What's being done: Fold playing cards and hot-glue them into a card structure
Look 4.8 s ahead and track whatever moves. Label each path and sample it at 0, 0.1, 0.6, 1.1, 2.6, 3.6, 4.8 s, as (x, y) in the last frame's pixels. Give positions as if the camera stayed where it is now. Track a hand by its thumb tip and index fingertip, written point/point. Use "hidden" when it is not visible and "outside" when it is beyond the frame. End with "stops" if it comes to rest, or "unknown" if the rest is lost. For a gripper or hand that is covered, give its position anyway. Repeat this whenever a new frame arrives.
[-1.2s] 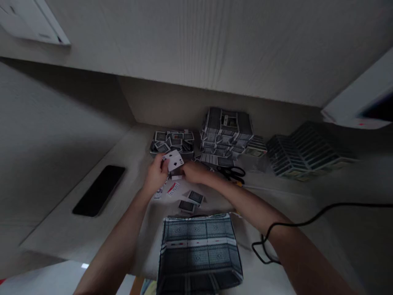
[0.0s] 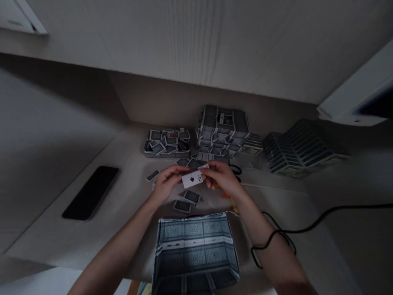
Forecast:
two of spades playing card: (192, 179) (193, 179) (193, 183) (194, 186) (181, 171) hidden hidden
ace of spades playing card: (192, 197) (192, 197) (192, 197) (192, 197) (192, 197) (196, 200) (194, 176)
small cut card strip: (203, 167) (204, 167) (199, 174) (197, 178) (191, 162) hidden hidden
yellow hot glue gun: (230, 197) (230, 197) (230, 197) (230, 197) (230, 197) (227, 188) (232, 183)
left hand: (184, 176)/(187, 171) (181, 174)/(189, 171) (193, 176)/(194, 176) (193, 181)/(192, 183) (173, 162)/(176, 167) (189, 197)/(194, 195) (184, 177)/(184, 173)
right hand: (200, 170)/(204, 173) (201, 170)/(204, 173) (200, 173)/(202, 179) (200, 175)/(201, 182) (193, 159)/(195, 161) (226, 198)/(232, 199) (224, 194)/(221, 189)

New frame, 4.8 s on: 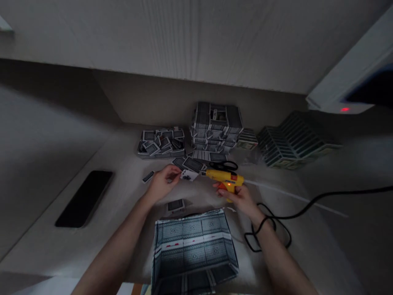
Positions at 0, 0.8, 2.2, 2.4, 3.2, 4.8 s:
yellow hot glue gun: (227, 179) (230, 184) hidden (208, 171) (224, 171) (218, 186)
left hand: (180, 177)/(180, 173) (179, 180)/(184, 180) (224, 188)/(235, 183) (256, 196)/(261, 188) (221, 187)/(227, 179) unknown

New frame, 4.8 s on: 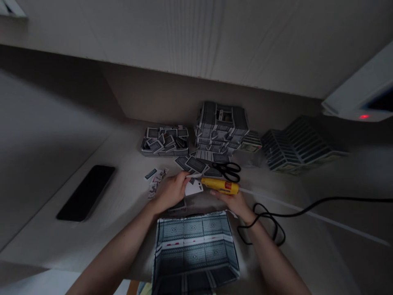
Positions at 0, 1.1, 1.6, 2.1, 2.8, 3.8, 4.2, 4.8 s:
ace of spades playing card: hidden (188, 178) (187, 175) (162, 157) hidden (189, 178) (191, 181) (190, 186)
small card strip with red lettering: (168, 188) (168, 188) (168, 188) (168, 188) (173, 188) (195, 173) stops
yellow hot glue gun: (222, 187) (224, 183) (224, 179) (228, 179) stops
right hand: (212, 192)/(211, 186) (216, 189)/(216, 191) (223, 187)/(229, 195) (192, 187)/(191, 188) (181, 189)/(180, 188) (199, 169)/(203, 173) (200, 169)/(203, 174) (197, 174)/(198, 179)

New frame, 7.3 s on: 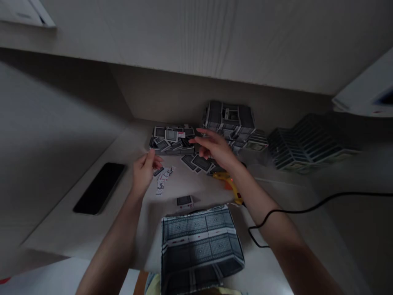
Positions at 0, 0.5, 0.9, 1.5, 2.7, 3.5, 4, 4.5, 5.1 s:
red diamonds playing card: (185, 202) (183, 198) (186, 190) (188, 173) (201, 181) (203, 183) (202, 182) (202, 180) (188, 164)
yellow hot glue gun: (229, 182) (228, 180) (229, 179) (236, 170) (228, 186) (230, 186) (232, 185) (231, 183) (230, 180)
left hand: (154, 151)/(162, 161) (179, 205)/(190, 192) (183, 193)/(192, 189) (184, 176)/(185, 174) (194, 178)/(193, 177) (195, 179)/(195, 179) (194, 177)/(193, 178) (193, 176)/(193, 177) (179, 165)/(177, 164)
right hand: (198, 138)/(197, 131) (227, 173)/(228, 179) (229, 191)/(235, 190) (225, 185)/(228, 180) (219, 191)/(219, 187) (226, 190)/(229, 185) (229, 189)/(232, 183) unknown

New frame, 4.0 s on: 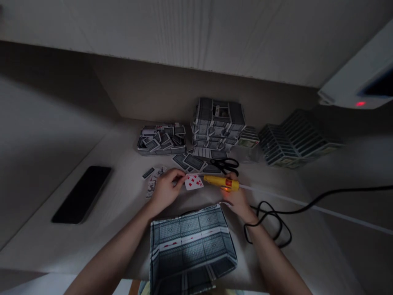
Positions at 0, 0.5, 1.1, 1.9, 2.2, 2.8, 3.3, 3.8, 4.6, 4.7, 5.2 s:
red diamonds playing card: (193, 182) (193, 181) (178, 164) (150, 148) (156, 152) (162, 154) (186, 173) (190, 178) (187, 186) (187, 187) (186, 189)
small card strip with black lettering: hidden hidden hidden (158, 174) (158, 174) (173, 174) (192, 167) (199, 166) (190, 175) stops
yellow hot glue gun: (223, 184) (222, 182) (221, 179) (229, 193) stops
left hand: (185, 178)/(185, 178) (184, 176)/(184, 177) (170, 165)/(168, 164) (148, 156)/(144, 155) (153, 158)/(150, 157) (159, 160)/(156, 160) (177, 172)/(173, 174) (179, 176)/(176, 177) (188, 179)/(187, 183) (187, 180)/(185, 184) (188, 179)/(183, 185)

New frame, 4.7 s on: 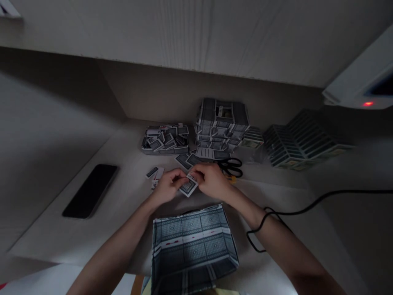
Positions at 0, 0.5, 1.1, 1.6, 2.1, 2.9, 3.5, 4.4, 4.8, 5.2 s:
red diamonds playing card: (189, 186) (188, 188) (190, 184) (190, 172) hidden hidden hidden hidden hidden hidden
small card strip with black lettering: (191, 175) (189, 175) (192, 168) (195, 161) hidden hidden hidden hidden hidden hidden
large open box made of playing cards: (194, 247) (194, 247) (194, 247) (194, 247) (194, 247) (194, 247) (198, 229) stops
five of spades playing card: hidden hidden hidden (184, 161) (184, 161) (184, 161) (184, 161) (188, 165) (190, 166) (201, 165)
left hand: (189, 180)/(187, 184) (190, 179)/(185, 185) (188, 176)/(187, 179) (186, 173)/(180, 186) (162, 134)/(161, 140) (172, 217)/(178, 202) (181, 183)/(184, 188) (201, 172)/(198, 159) (194, 169)/(196, 161) (193, 152)/(192, 160)
right hand: (194, 175)/(190, 179) (194, 174)/(189, 177) (192, 178)/(196, 180) (204, 171)/(207, 176) (235, 189)/(238, 192) (235, 191)/(236, 190) (234, 191)/(239, 189) (240, 184)/(247, 191) (249, 179)/(252, 182) (223, 170)/(222, 154)

